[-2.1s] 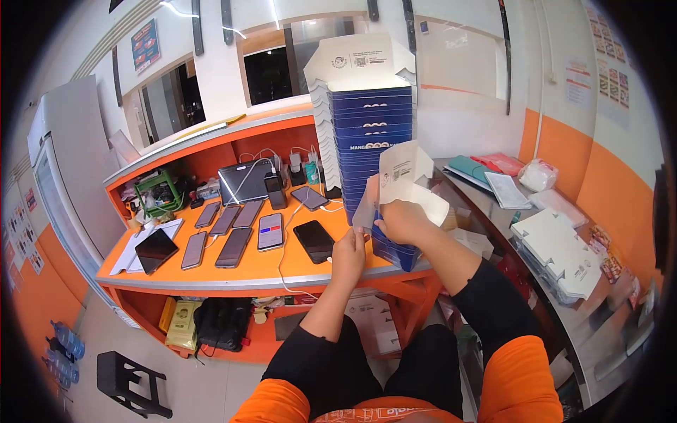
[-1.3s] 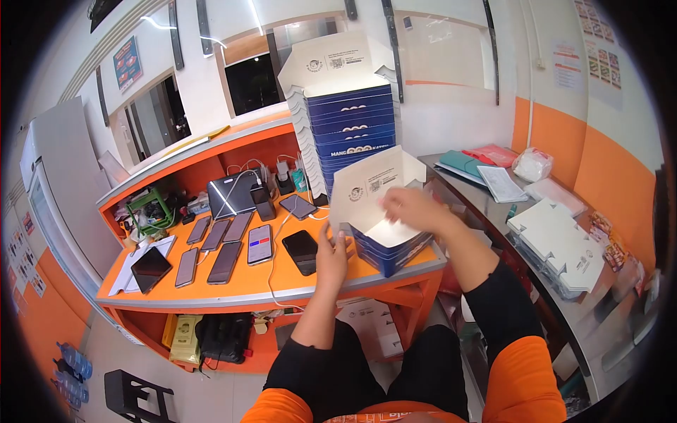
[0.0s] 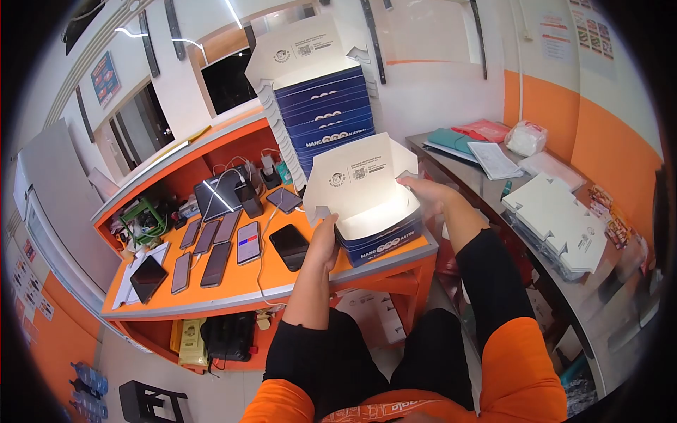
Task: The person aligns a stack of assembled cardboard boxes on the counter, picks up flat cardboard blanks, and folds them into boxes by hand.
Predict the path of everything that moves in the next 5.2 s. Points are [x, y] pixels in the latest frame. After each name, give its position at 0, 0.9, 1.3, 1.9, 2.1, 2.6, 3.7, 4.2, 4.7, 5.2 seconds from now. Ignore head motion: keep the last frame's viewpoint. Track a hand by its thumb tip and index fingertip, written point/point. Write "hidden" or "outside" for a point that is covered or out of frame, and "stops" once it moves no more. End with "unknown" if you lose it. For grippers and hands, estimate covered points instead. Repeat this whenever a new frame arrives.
left hand: [335, 213]/[345, 210] [326, 207]/[340, 207] [326, 206]/[339, 205] [298, 226]/[275, 238] [309, 238]/[274, 239] [307, 239]/[277, 237] [407, 340]/[401, 339] [399, 343]/[399, 338] [390, 346]/[387, 344] [390, 345]/[387, 344]
right hand: [396, 179]/[393, 194] [399, 193]/[397, 204] [394, 185]/[395, 199] [454, 227]/[449, 223] [453, 275]/[450, 273] [416, 334]/[416, 326] [557, 246]/[562, 233] [568, 257]/[574, 246] [561, 265]/[573, 248] [564, 263]/[573, 249]

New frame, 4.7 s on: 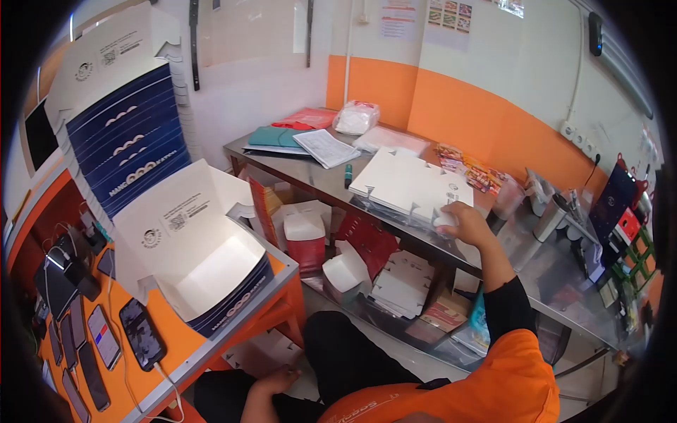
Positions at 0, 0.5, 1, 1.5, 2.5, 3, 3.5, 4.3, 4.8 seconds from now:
bundle of flat blue and white cardboard blanks: [414, 184] [414, 184] [414, 184] [414, 184] [414, 184] [410, 180] [417, 166] [419, 228] [258, 409]
left hand: [299, 373]/[295, 371] [300, 373]/[295, 371] [299, 374]/[293, 372] [300, 372]/[296, 370] [292, 377]/[287, 376] [295, 376]/[289, 376] [294, 372]/[288, 372] [312, 374]/[272, 338] outside
right hand: [439, 231]/[445, 211] [441, 228]/[445, 211] [448, 206]/[448, 204] [429, 224]/[433, 202] [429, 223]/[433, 199] [428, 213]/[435, 206] [435, 189]/[439, 193] [517, 224]/[509, 217] [317, 411]/[310, 395]

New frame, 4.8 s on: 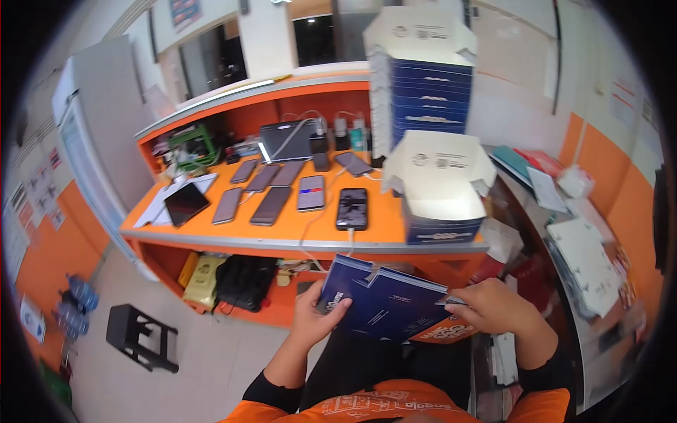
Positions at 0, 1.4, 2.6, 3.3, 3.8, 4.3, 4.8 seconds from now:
bundle of flat blue and white cardboard blanks: [394, 302] [359, 330] [356, 312] [359, 330] [355, 325] stops
left hand: [347, 299]/[341, 285] [322, 352]/[326, 349] [322, 327]/[306, 306] [312, 327]/[308, 321] [304, 311]/[310, 307] [308, 302]/[315, 303] [304, 301]/[313, 302]
right hand: [449, 311]/[450, 305] [414, 343]/[410, 338] [390, 356]/[385, 336] [406, 318]/[399, 314] [401, 307]/[395, 305] [399, 303]/[393, 302] [401, 293]/[393, 294]

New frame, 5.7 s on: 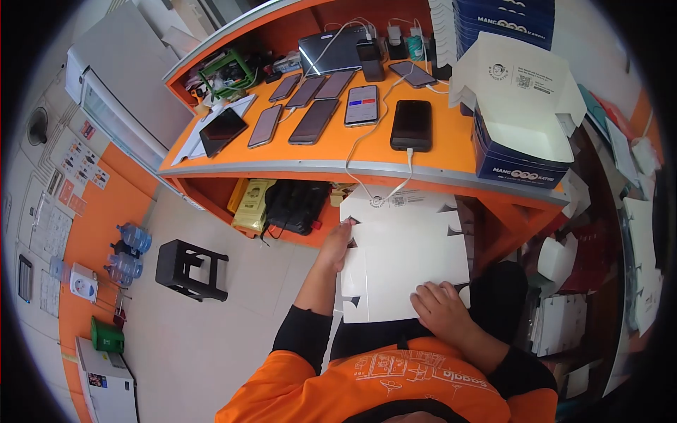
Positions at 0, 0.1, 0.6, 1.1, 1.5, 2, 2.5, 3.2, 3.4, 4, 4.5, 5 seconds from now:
bundle of flat blue and white cardboard blanks: [404, 255] [403, 256] [400, 255] [395, 243] [399, 236] [399, 233] [395, 290] [391, 284] [392, 279] [388, 276] [393, 274] [400, 292]
left hand: [348, 220]/[356, 224] [346, 220]/[355, 224] [374, 283]/[366, 259] [376, 302]/[371, 292] [378, 284]/[372, 258] [378, 272]/[368, 237] [382, 303]/[395, 292] [390, 316]/[403, 309] [392, 307]/[403, 301] [397, 304]/[401, 270] [401, 297]/[403, 262] [397, 331]/[397, 311]
right hand: [421, 311]/[417, 296] [418, 310]/[415, 296] [417, 310]/[412, 298] [407, 300]/[407, 295] [402, 281]/[402, 254] [403, 268]/[408, 229] [415, 349]/[412, 343] [407, 320]/[405, 313] [410, 274]/[404, 263] [399, 265]/[393, 252] [387, 237]/[399, 245] [400, 279]/[411, 298]

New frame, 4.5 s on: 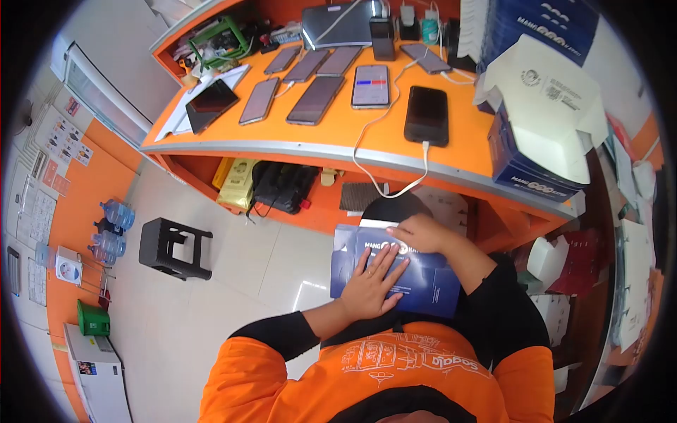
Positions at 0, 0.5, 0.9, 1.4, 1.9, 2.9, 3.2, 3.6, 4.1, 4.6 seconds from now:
bundle of flat blue and white cardboard blanks: [394, 271] [401, 291] [394, 297] [389, 331] [398, 314] [385, 258] [380, 258] [381, 257] [388, 257] [392, 293]
left hand: [401, 296]/[405, 260] [396, 330]/[399, 312] [383, 344]/[394, 339] [380, 281]/[382, 255] [387, 314]/[392, 311] [373, 292]/[386, 287] [281, 228]/[273, 210] [408, 299]/[422, 271] [405, 296]/[423, 270] [338, 305]/[308, 266]
right hand: [390, 232]/[400, 239] [403, 279]/[410, 296] [389, 306]/[395, 322] [400, 395]/[433, 375] [406, 365]/[435, 350] [385, 237]/[402, 218] [385, 234]/[405, 217] [397, 234]/[415, 218] [399, 223]/[408, 221] [422, 290]/[428, 285]

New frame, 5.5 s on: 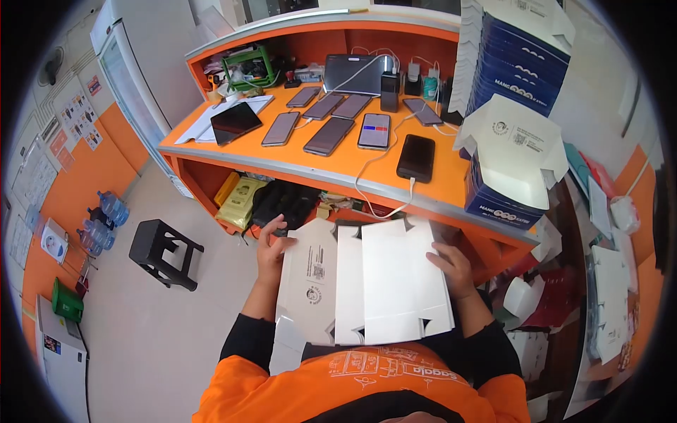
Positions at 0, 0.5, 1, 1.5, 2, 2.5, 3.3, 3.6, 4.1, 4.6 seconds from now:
bundle of flat blue and white cardboard blanks: [366, 281] [363, 273] [366, 264] [355, 263] [356, 263] [355, 262] [339, 254] [337, 251] [336, 253] [340, 261]
left hand: [298, 247]/[292, 241] [298, 264]/[300, 253] [308, 257]/[305, 248] [301, 254]/[295, 235] [298, 256]/[301, 250] [290, 279]/[302, 266] [271, 272]/[278, 252] [270, 270]/[278, 251] [268, 270]/[275, 254] [278, 274]/[286, 260]
right hand: [435, 265]/[429, 256] [429, 281]/[425, 264] [419, 267]/[423, 254] [406, 297]/[411, 284] [405, 287]/[397, 284] [404, 297]/[404, 284] [393, 306]/[390, 297] [390, 294]/[389, 285] [389, 282]/[401, 255] [369, 312]/[363, 294]

